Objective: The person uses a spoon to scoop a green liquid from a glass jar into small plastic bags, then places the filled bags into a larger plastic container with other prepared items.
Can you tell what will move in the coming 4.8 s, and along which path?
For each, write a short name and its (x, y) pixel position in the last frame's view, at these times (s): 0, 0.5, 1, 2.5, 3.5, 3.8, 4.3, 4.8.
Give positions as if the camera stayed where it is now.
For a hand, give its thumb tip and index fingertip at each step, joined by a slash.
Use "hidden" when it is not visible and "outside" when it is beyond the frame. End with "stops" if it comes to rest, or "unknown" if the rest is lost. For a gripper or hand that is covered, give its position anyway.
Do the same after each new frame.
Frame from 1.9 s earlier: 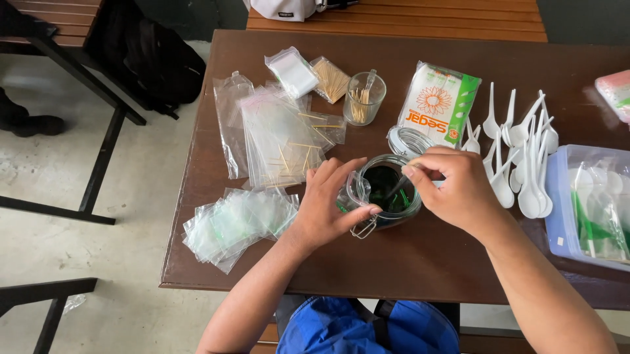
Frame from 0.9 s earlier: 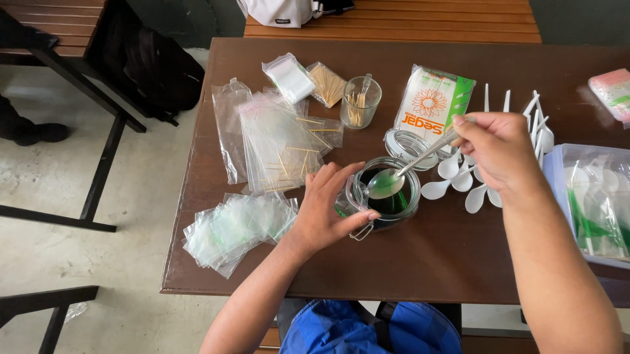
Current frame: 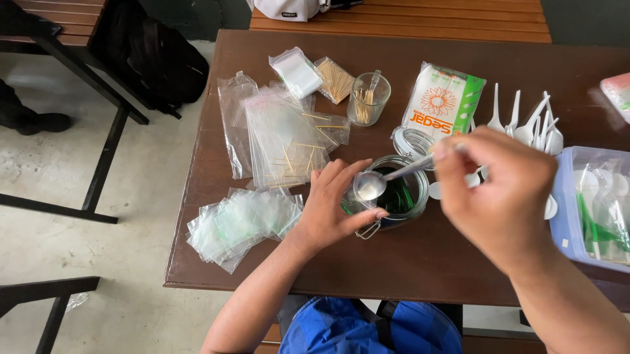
long metal spoon: (411, 168) (413, 177) (422, 175) (429, 153) (419, 170) (427, 163) (438, 144) (415, 162)
right hand: (444, 138)/(445, 160) (426, 156)/(425, 167) (454, 143)/(448, 152) (472, 113)/(469, 141) (449, 137)/(446, 152) (461, 127)/(456, 136) (477, 102)/(472, 108) (452, 125)/(460, 157)

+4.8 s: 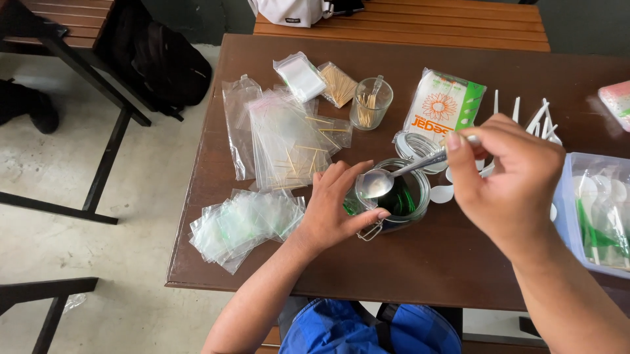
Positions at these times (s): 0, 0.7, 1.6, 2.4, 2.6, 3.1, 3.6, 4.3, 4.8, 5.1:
long metal spoon: (418, 164) (419, 172) (426, 167) (426, 157) (412, 179) (445, 159) (407, 186) (427, 165) (432, 151) (419, 169)
right hand: (455, 128)/(463, 160) (435, 148)/(434, 161) (459, 134)/(454, 138) (463, 121)/(463, 152) (439, 159)/(445, 176) (481, 129)/(476, 140) (418, 168)/(416, 177) (468, 131)/(460, 137) (470, 107)/(474, 141) (454, 137)/(459, 166)

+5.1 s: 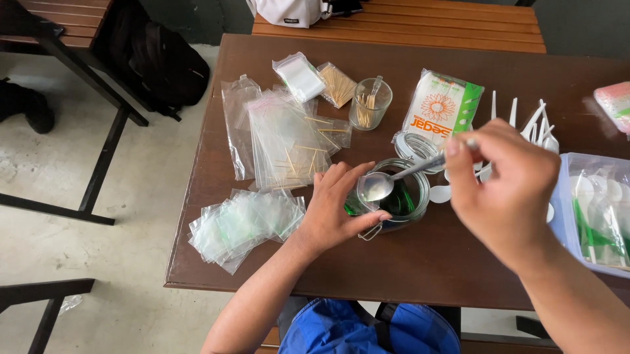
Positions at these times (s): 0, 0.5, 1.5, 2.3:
long metal spoon: (417, 167) (434, 154) (408, 184) hidden
small zip bag of green liquid: (358, 199) (358, 197) outside (555, 169)
left hand: (388, 218)/(374, 166) (387, 217)/(373, 170) outside (604, 143)/(567, 151)
right hand: (453, 136)/(457, 165) (484, 115)/(478, 133) (417, 172)/(418, 161) (566, 152)/(546, 148)

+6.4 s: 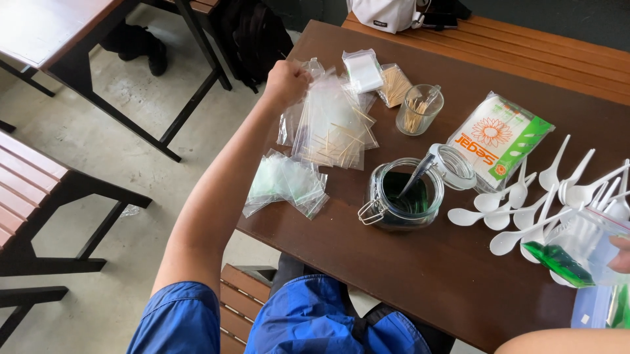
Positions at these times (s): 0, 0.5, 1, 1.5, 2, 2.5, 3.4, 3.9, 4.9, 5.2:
small zip bag of green liquid: hidden hidden hidden (492, 271) (515, 238) outside (619, 248) (608, 247) (593, 249) (603, 236)
long clear plastic bag: (307, 87) (303, 84) (387, 142) (475, 239) (520, 219) (522, 235) (515, 267) (515, 269) (527, 267) (518, 263)
left hand: (301, 76)/(300, 84) (292, 59)/(291, 65) (390, 130)/(404, 79) (537, 227)/(547, 231) (534, 201)/(558, 199) (544, 245)/(520, 238) (553, 295)/(555, 282) (553, 295)/(565, 278) (552, 287)/(551, 275) (545, 277)/(542, 271)

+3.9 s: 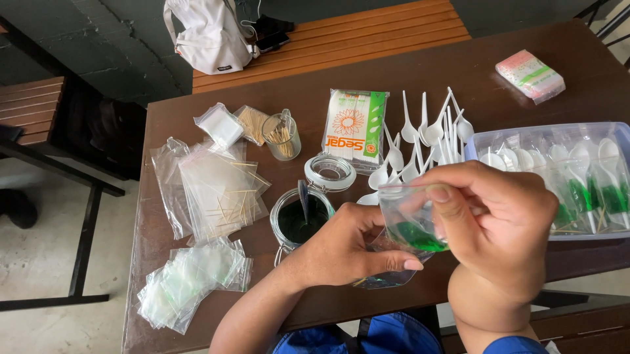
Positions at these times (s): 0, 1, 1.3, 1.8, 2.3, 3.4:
small zip bag of green liquid: (415, 218) (421, 213) (418, 202) (404, 218) (400, 215) (445, 223)
long clear plastic bag: (387, 260) (393, 253) (386, 253) (372, 244) (357, 270) (374, 235)
left hand: (417, 268)/(424, 242) (413, 262)/(414, 245) (406, 256)/(408, 246) (395, 261)/(410, 228) (381, 238)/(412, 219) (380, 210)/(383, 209)
right hand: (434, 183)/(420, 182) (438, 203)/(463, 205) (437, 196)/(459, 191) (401, 218)/(404, 213) (397, 211)/(400, 207) (457, 214)/(452, 202)

